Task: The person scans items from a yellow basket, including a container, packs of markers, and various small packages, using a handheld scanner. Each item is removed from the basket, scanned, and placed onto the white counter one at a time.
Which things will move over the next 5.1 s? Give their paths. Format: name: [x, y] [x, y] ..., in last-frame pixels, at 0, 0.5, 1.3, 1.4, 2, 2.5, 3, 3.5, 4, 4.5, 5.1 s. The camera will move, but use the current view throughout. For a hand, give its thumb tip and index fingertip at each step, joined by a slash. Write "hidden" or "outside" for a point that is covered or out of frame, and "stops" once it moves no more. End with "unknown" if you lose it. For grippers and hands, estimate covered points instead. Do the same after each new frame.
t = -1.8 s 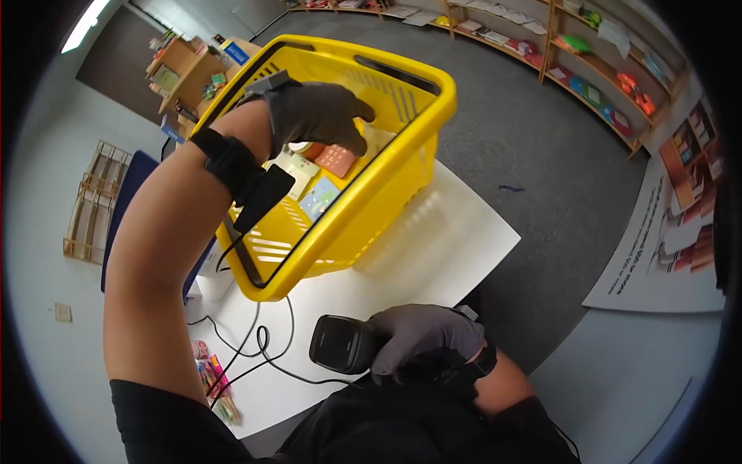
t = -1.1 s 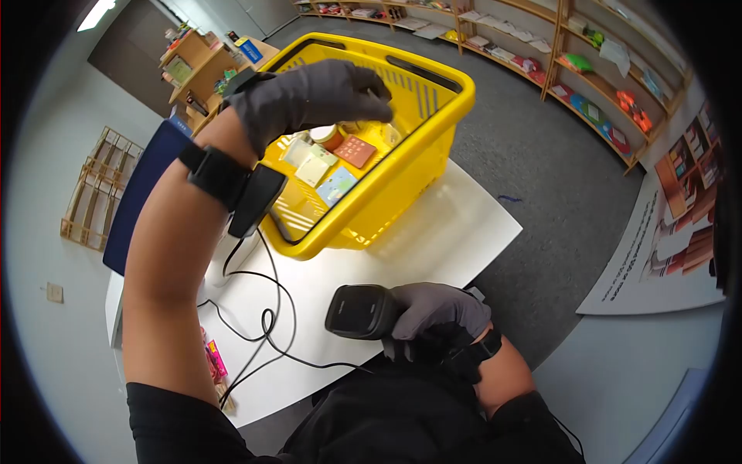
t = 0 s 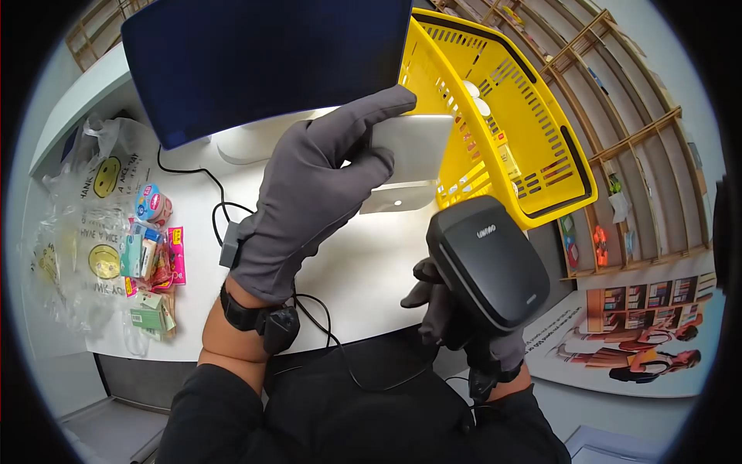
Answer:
black handheld barcode scanner: [488, 266] [492, 254] [489, 262] [491, 264] [492, 267] [488, 272] [465, 278] [482, 276] [486, 278] [476, 274] [470, 264]
flat white packet with silver header: [406, 162] [421, 169] [166, 331] [131, 330] [144, 312] [148, 317] stops
small barcoded pack with yellow header: [502, 159] [502, 159] [502, 159] [502, 159] [502, 159] [502, 159] [502, 159] [502, 159] [522, 145] [548, 126] [393, 157]
left hand: [384, 156]/[400, 99] [383, 172]/[407, 117] [131, 277]/[119, 221] [97, 288]/[85, 252] [127, 291]/[111, 281] [54, 304]/[41, 282] [535, 118]/[568, 91] [505, 133]/[498, 117] [511, 155]/[504, 155] [550, 115]/[547, 109] [358, 135]/[372, 120]
right hand: [466, 257]/[414, 269] [464, 274]/[427, 267] [472, 281]/[463, 259] [471, 285]/[461, 265] [468, 280]/[457, 264] [466, 284]/[447, 276] [487, 318]/[459, 297] [504, 309]/[476, 304] [503, 305]/[479, 308] [501, 305]/[462, 290] [475, 296]/[439, 274]

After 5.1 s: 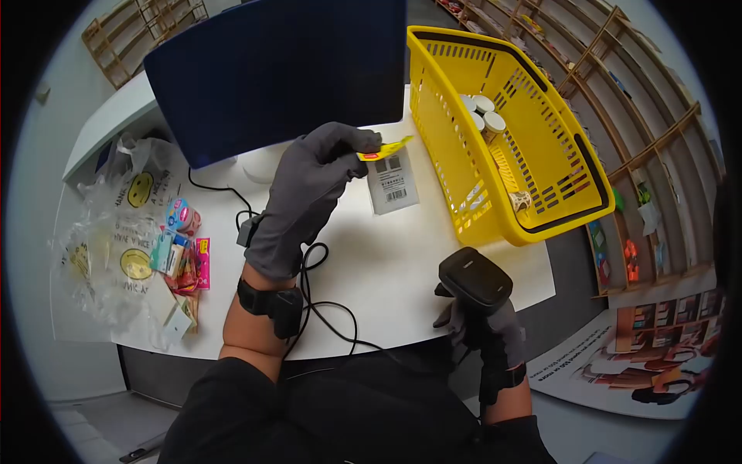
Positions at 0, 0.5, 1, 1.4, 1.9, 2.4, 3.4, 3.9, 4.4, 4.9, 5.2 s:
black handheld barcode scanner: [475, 281] [450, 256] [456, 283] [483, 285] [491, 283] [493, 285] [477, 295] [494, 300] [482, 297] [477, 288] [473, 292]
small barcoded pack with yellow header: [391, 176] [401, 200] [385, 190] [185, 259] [154, 295] stops
small round container with cartoon lid: [521, 201] hidden hidden hidden hidden hidden hidden hidden [553, 92] [371, 189] [384, 190]
left hand: [355, 157]/[367, 142] [383, 171]/[392, 170] [360, 162]/[375, 157] [159, 226]/[172, 202] [142, 288]/[139, 285] [130, 285]/[124, 275] [547, 173]/[551, 162] [552, 219]/[547, 211] [577, 147]/[589, 114] [407, 218]/[395, 116] [386, 218]/[391, 113]
right hand: [477, 313]/[446, 290] [430, 265]/[411, 269] [434, 306]/[412, 304] [479, 302]/[457, 283] [489, 301]/[460, 286] [487, 304]/[458, 290] [493, 325]/[472, 324] [507, 326]/[481, 327] [501, 331]/[473, 323] [496, 309]/[455, 302] [468, 296]/[427, 305]

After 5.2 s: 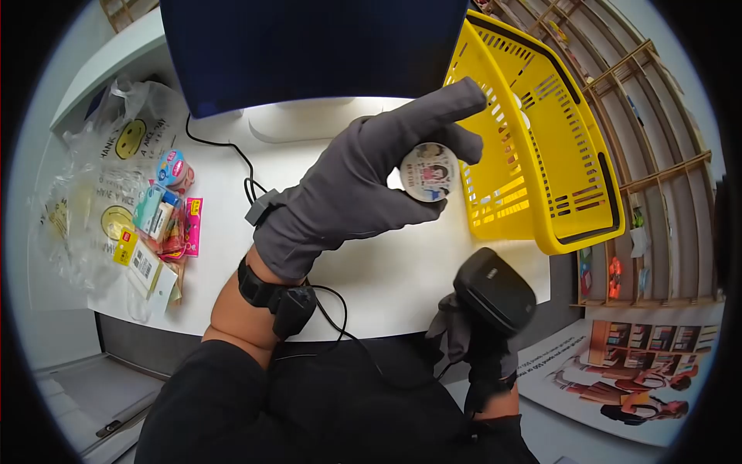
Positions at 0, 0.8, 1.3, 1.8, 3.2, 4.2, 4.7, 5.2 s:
black handheld barcode scanner: [494, 292] [491, 321] [485, 327] [500, 290] [506, 296] [492, 293] [500, 293] [501, 288]
small round container with cartoon lid: [428, 173] [398, 158] [405, 163] [382, 257] hidden hidden hidden hidden
left hand: [433, 205]/[469, 93] [439, 170]/[445, 74] [452, 141]/[486, 113] [420, 282]/[438, 206] [178, 127]/[166, 132] [544, 135]/[538, 124] [468, 141]/[463, 120] [516, 130]/[512, 110]
right hand: [491, 296]/[442, 298] [526, 330]/[454, 295] [479, 301]/[434, 301] [495, 300]/[465, 292] [516, 312]/[476, 292] [506, 334]/[485, 318] [512, 329]/[488, 315] [516, 324]/[484, 302]

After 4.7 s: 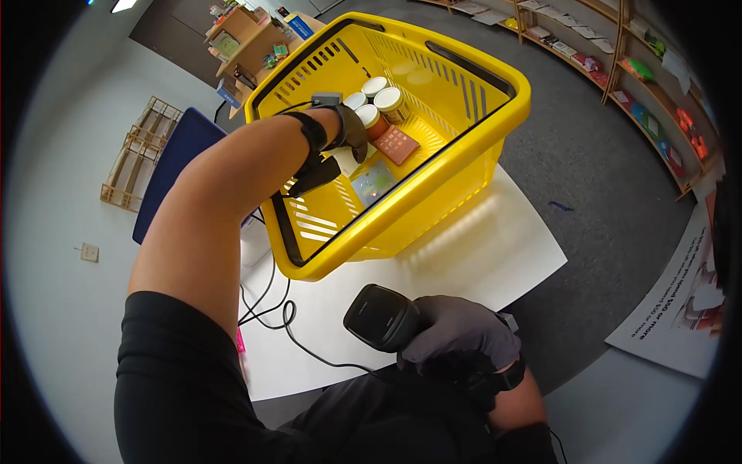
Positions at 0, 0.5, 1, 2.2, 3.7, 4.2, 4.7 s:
black handheld barcode scanner: [383, 318] [381, 312] [379, 309] [348, 304] [381, 315] [369, 323] [374, 326]
small translucent white packet: [330, 136] [338, 129] [175, 217] [182, 313] [209, 306] stops
blue and green illustrated pack: [374, 183] [374, 183] [374, 183] [374, 183] [374, 183] [374, 183] [335, 162]
left hand: [357, 166]/[348, 150] [347, 130]/[340, 115] [172, 212]/[185, 199] [185, 309]/[181, 288] [166, 298]/[174, 293] [355, 145]/[364, 133] [357, 190]/[366, 185]
right hand: [409, 358]/[394, 343] [409, 351]/[386, 330] [402, 350]/[376, 319] [334, 324]/[353, 313] [400, 362]/[374, 336] [399, 364]/[379, 352] [403, 362]/[394, 352]

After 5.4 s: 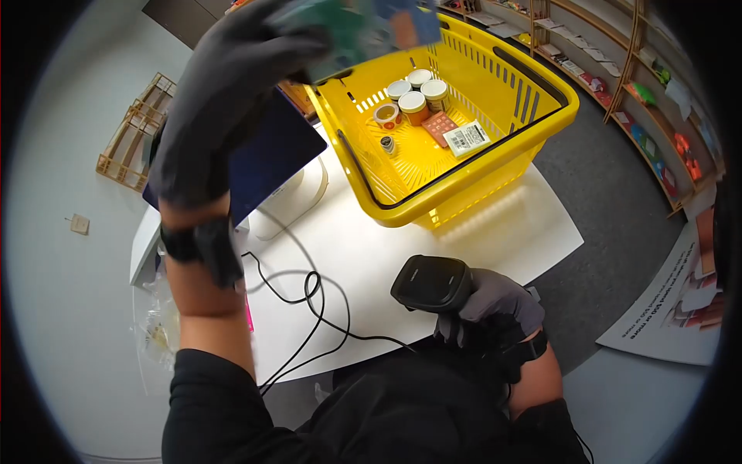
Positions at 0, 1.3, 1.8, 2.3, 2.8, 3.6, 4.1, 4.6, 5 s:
black handheld barcode scanner: [431, 284] [409, 265] [441, 272] [440, 277] [415, 288] [433, 293] [432, 291] [419, 286] [355, 282]
blue and green illustrated pack: [359, 29] [252, 230] [176, 283] [217, 280] stops
pale green small pack: [466, 138] [466, 138] [466, 138] [466, 138] [466, 138] [455, 89] [440, 40] [285, 207] [279, 210]
left hand: [314, 45]/[326, 19] [248, 257]/[246, 224] [170, 292]/[163, 276] [205, 281]/[197, 278] [181, 251]/[192, 224] [486, 125]/[479, 116] [466, 42]/[452, 42] [240, 209]/[283, 153] [234, 227]/[277, 172]
right hand: [466, 319]/[427, 301] [392, 291]/[399, 309] [436, 280]/[420, 287] [429, 290]/[419, 289] [449, 320]/[421, 302] [455, 320]/[438, 318] [454, 324]/[432, 319] [454, 324]/[411, 301] [331, 294]/[344, 298]

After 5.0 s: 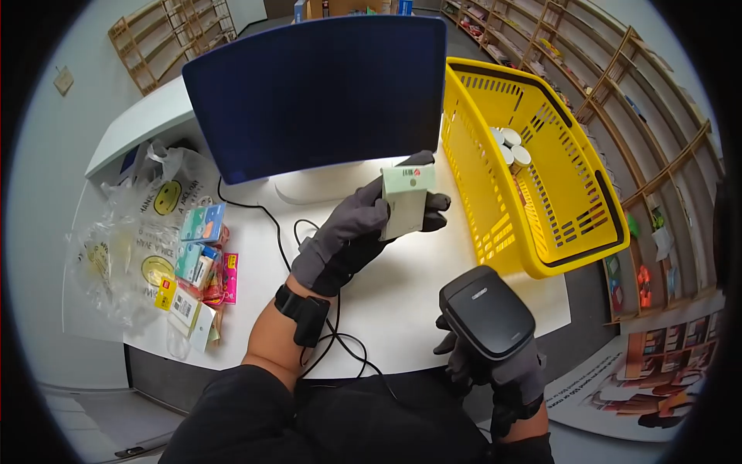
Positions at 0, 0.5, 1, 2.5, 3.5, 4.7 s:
black handheld barcode scanner: [487, 313] [473, 277] [499, 306] [482, 340] [486, 339] [511, 301]
pale green small pack: [406, 200] [415, 210] [393, 251] [200, 218] stops
flat orange-red box: [508, 191] [508, 191] [508, 191] [508, 191] [509, 182] [431, 177]
left hand: [388, 201]/[427, 159] [390, 211]/[442, 176] [376, 313]/[364, 164] [575, 165]/[576, 139] [515, 175]/[517, 167] [432, 201]/[430, 190]
right hand: [470, 320]/[445, 320] [460, 288]/[421, 304] [502, 317]/[472, 312] [507, 378]/[482, 358] [504, 372]/[481, 363] [487, 309]/[436, 305]

